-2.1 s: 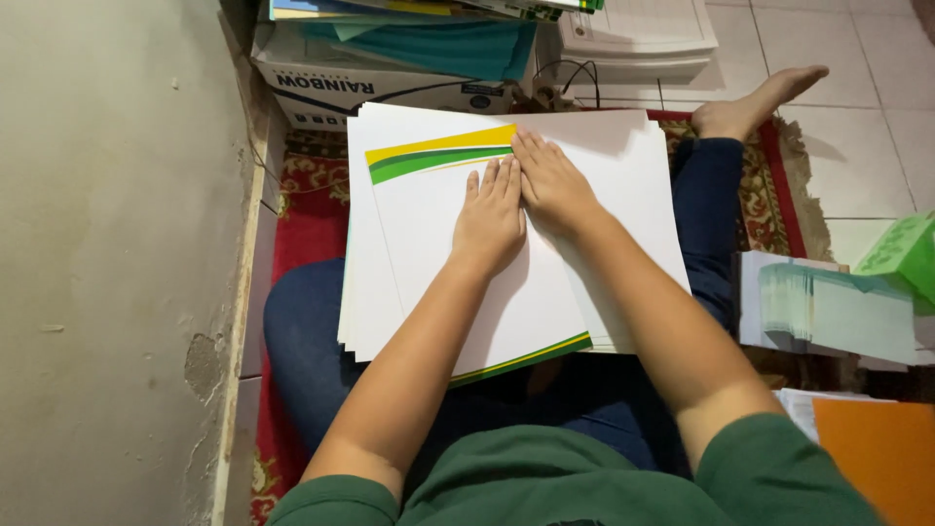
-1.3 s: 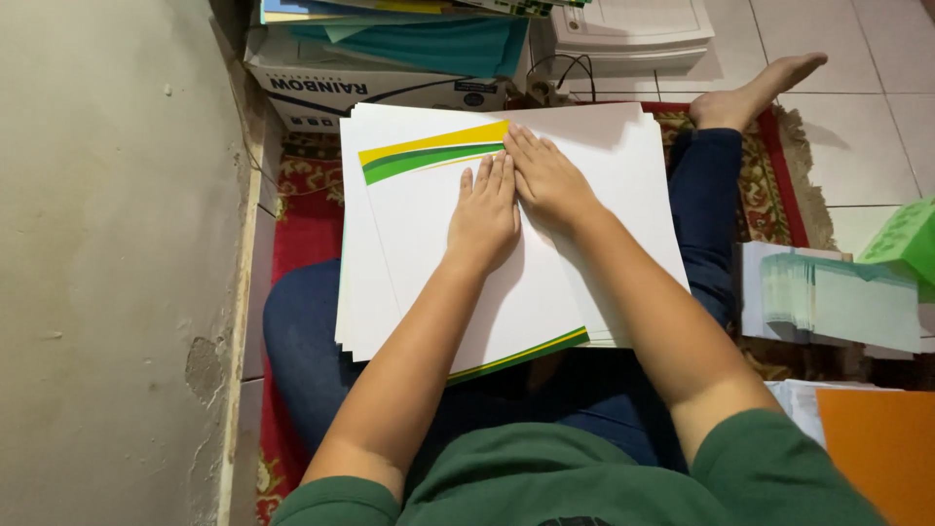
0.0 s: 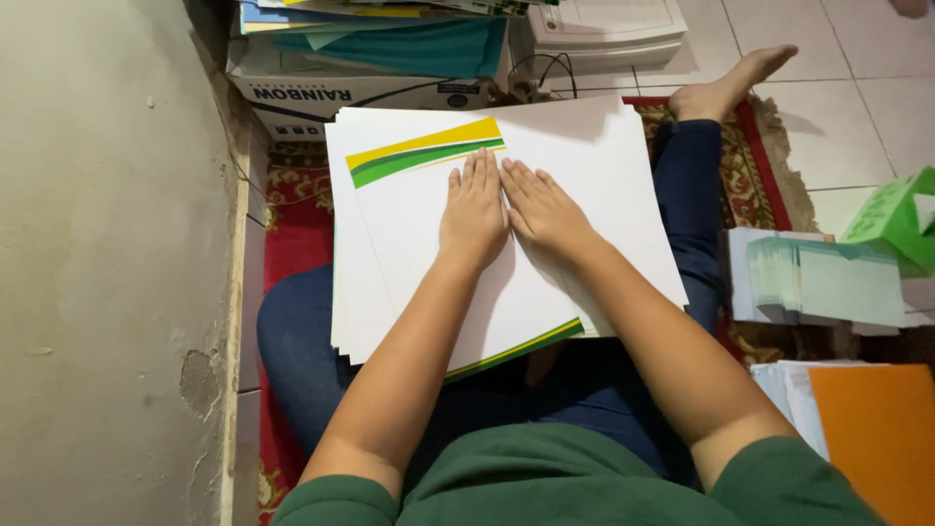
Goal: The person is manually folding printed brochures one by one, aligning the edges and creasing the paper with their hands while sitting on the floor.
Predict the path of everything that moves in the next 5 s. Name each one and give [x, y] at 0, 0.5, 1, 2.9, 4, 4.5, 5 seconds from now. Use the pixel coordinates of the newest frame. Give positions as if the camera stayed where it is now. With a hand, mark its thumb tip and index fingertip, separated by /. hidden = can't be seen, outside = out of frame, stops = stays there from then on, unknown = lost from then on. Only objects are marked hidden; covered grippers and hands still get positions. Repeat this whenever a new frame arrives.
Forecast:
white brochure with green and yellow stripes: [457, 244] [463, 249] [465, 245] outside outside stops
white brochure with green and yellow stripes: [599, 190] [599, 190] [599, 190] [599, 190] [521, 212] [466, 203] [472, 234]
left hand: [500, 202]/[492, 157] [504, 201]/[496, 160] [520, 166]/[510, 133] [495, 226]/[474, 188] [506, 237]/[499, 201] [396, 196]/[417, 177] [420, 261]/[374, 214]
right hand: [507, 212]/[499, 170] [512, 211]/[509, 171] [547, 296]/[547, 251] outside [683, 252]/[681, 233] [591, 273]/[550, 245] [550, 261]/[548, 231]

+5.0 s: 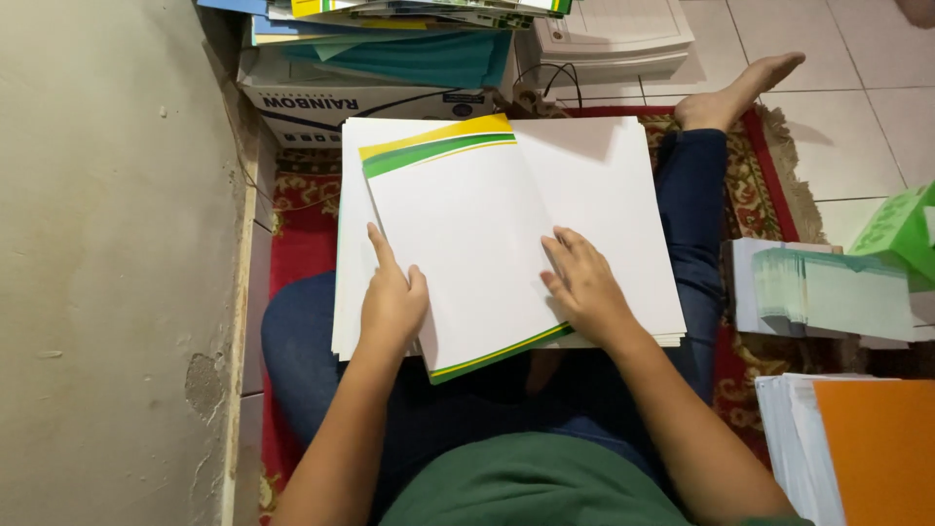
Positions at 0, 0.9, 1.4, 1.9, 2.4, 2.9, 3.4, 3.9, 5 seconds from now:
white brochure with green and yellow stripes: [465, 245] [447, 248] [449, 242] [447, 245] [445, 245] [446, 250] [445, 243] stops
left hand: [413, 271]/[367, 224] [504, 199]/[501, 160] [498, 193]/[488, 153] [500, 191]/[485, 155] [513, 180]/[481, 155] [502, 182]/[481, 154] stops
right hand: [545, 273]/[543, 242] [510, 259]/[516, 216] [504, 191]/[499, 151] [507, 214]/[500, 171] [511, 240]/[507, 197] [485, 171]/[475, 130] [506, 240]/[503, 200] [490, 195]/[482, 150] [529, 297]/[523, 250]

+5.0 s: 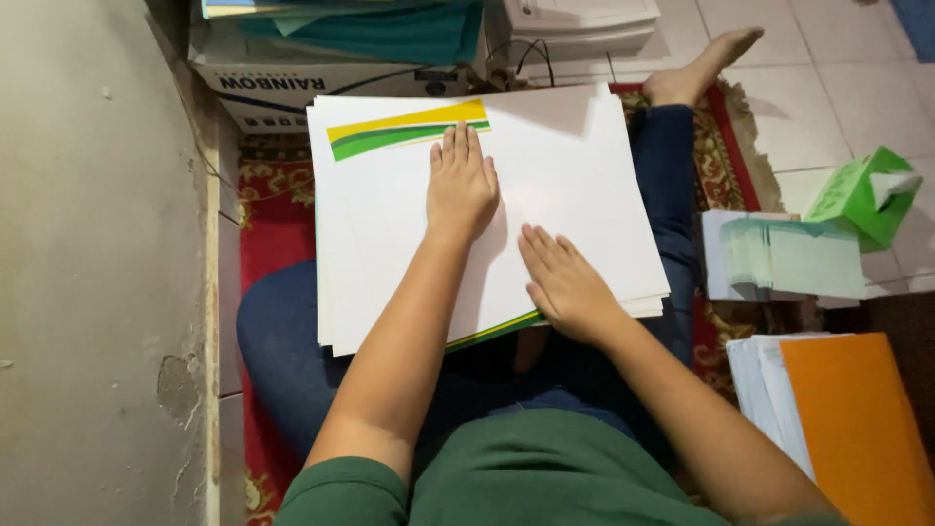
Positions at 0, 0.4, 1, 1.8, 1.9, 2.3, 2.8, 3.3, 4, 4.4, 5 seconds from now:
white brochure with green and yellow stripes: [435, 231] [441, 231] [444, 215] [453, 228] [455, 237] [508, 138] outside stops
white brochure with green and yellow stripes: [577, 190] [577, 190] [577, 190] [577, 190] [577, 190] [577, 190] [577, 190] [577, 190] [577, 190] [577, 190] [500, 207]
left hand: [490, 162]/[472, 132] [489, 164]/[471, 133] [513, 156]/[487, 123] [535, 198]/[510, 156] [534, 192]/[506, 152] [522, 208]/[474, 145] [515, 236]/[473, 186] [520, 208]/[553, 200] [566, 224]/[582, 256] [564, 232]/[585, 240] [545, 253]/[525, 266]
right hand: [526, 281]/[517, 234] [481, 153]/[475, 114] [530, 253]/[532, 207] [533, 255]/[531, 225] [532, 243]/[530, 225] [600, 156]/[603, 158] outside [572, 75]/[540, 63] [639, 89]/[616, 67] [651, 94]/[635, 72] [645, 197]/[638, 190]

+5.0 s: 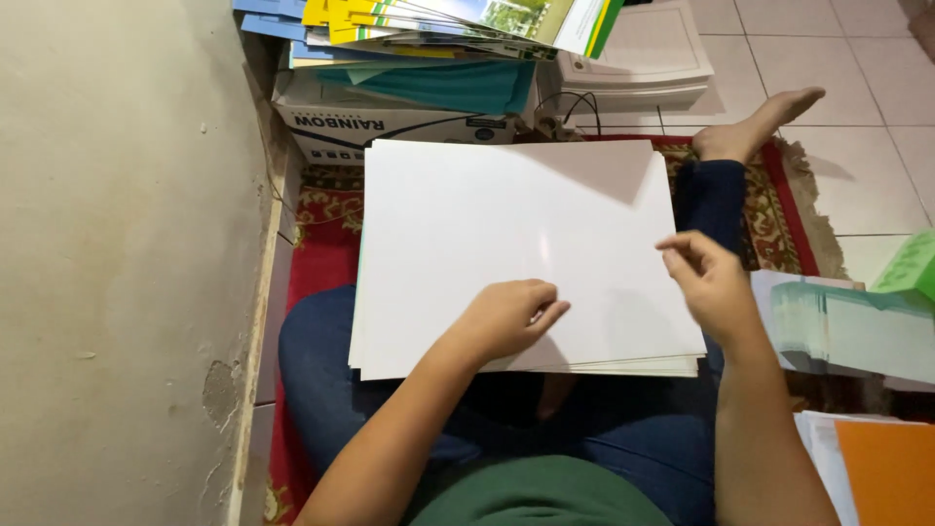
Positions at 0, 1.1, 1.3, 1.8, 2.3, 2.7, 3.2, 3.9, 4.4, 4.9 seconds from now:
white brochure with green and yellow stripes: [526, 251] [524, 247] [517, 248] [462, 237] [469, 255] [474, 268] [464, 266] [460, 265] [462, 272] [467, 266]
left hand: [562, 307]/[542, 317] [539, 274]/[537, 297] [534, 265]/[536, 291] [411, 236]/[413, 263] [378, 269]/[389, 287] [494, 236]/[486, 212] [527, 221]/[527, 189] [507, 208]/[495, 175] [503, 204]/[491, 169] [517, 200]/[500, 166]
right hand: [671, 257]/[664, 249] [588, 337]/[572, 294] [561, 336]/[552, 298] [601, 298]/[609, 266] [564, 291]/[562, 265] [566, 298]/[568, 259] [557, 293]/[548, 264] [523, 278]/[524, 233] [505, 212]/[503, 173] [528, 262]/[526, 214]

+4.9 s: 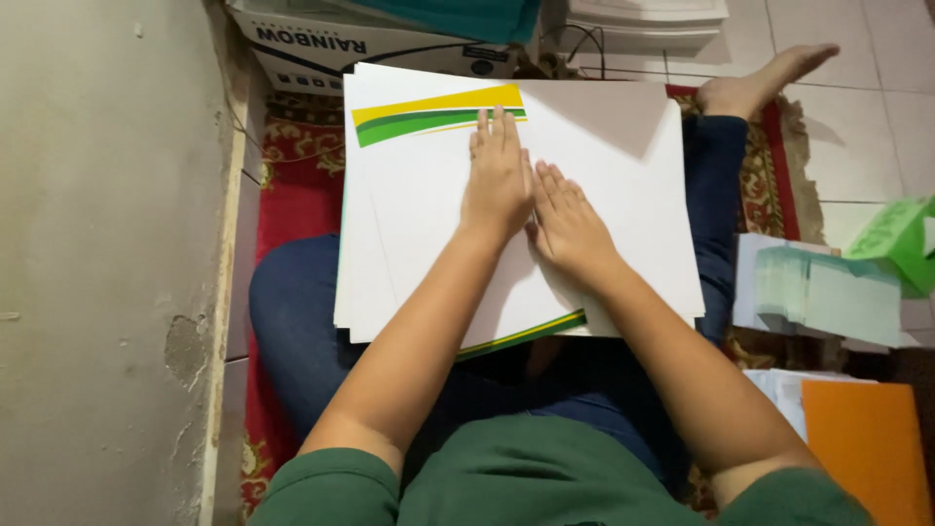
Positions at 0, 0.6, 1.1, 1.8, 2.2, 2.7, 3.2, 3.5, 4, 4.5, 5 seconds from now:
white brochure with green and yellow stripes: [465, 222] [466, 215] [462, 232] [461, 229] [467, 225] [481, 218] [480, 246] [465, 251] outside outside outside
left hand: [523, 152]/[507, 111] [512, 141]/[494, 104] [515, 155]/[496, 116] [506, 163]/[495, 118] [528, 184]/[525, 137] [539, 140]/[522, 95] [548, 343]/[533, 266] [542, 346]/[533, 284] [537, 269]/[511, 207] [540, 298]/[522, 231] [523, 334]/[540, 253]
right hand: [531, 220]/[531, 168] [522, 218]/[527, 167] [495, 145]/[492, 97] [495, 138]/[497, 94] [530, 259]/[537, 211] [543, 270]/[546, 221] [551, 260]/[550, 216] [565, 232]/[558, 220] outside/[795, 17] outside [677, 200]/[690, 180]

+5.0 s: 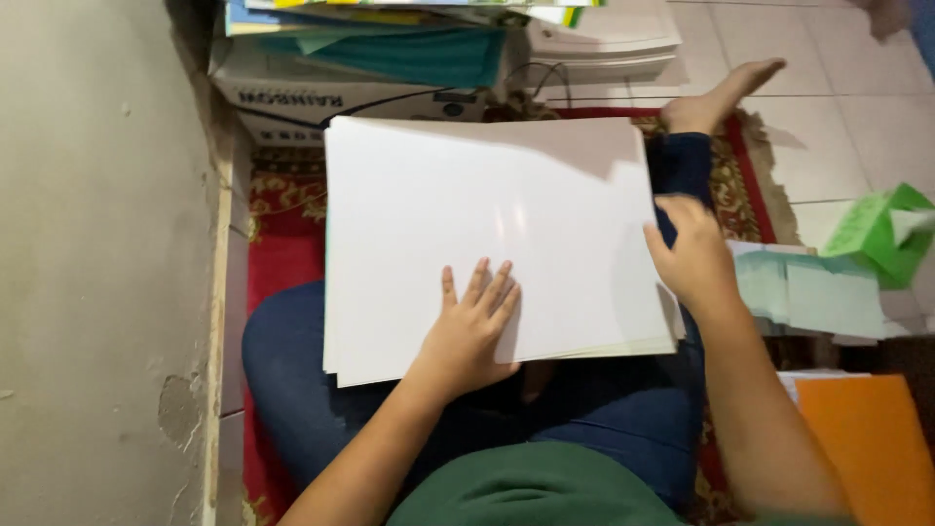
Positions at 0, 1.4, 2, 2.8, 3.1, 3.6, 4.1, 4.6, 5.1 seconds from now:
white brochure with green and yellow stripes: [497, 241] [493, 239] [505, 235] [459, 253] [460, 256] [454, 261] [455, 249] [460, 264] [458, 265]
left hand: [510, 370]/[518, 289] [527, 357]/[513, 289] [533, 332]/[514, 279] [347, 180]/[361, 159] [474, 188]/[468, 158] [501, 210]/[495, 170] [498, 201]/[492, 162] [498, 210]/[496, 173] [498, 209]/[494, 172]
right hand: [645, 226]/[656, 206] [645, 273]/[661, 259] [693, 272]/[691, 239] [530, 282]/[533, 239] [526, 280]/[531, 236] [509, 255]/[521, 210] [517, 260]/[522, 215] [511, 236]/[514, 190] [500, 187]/[496, 142]

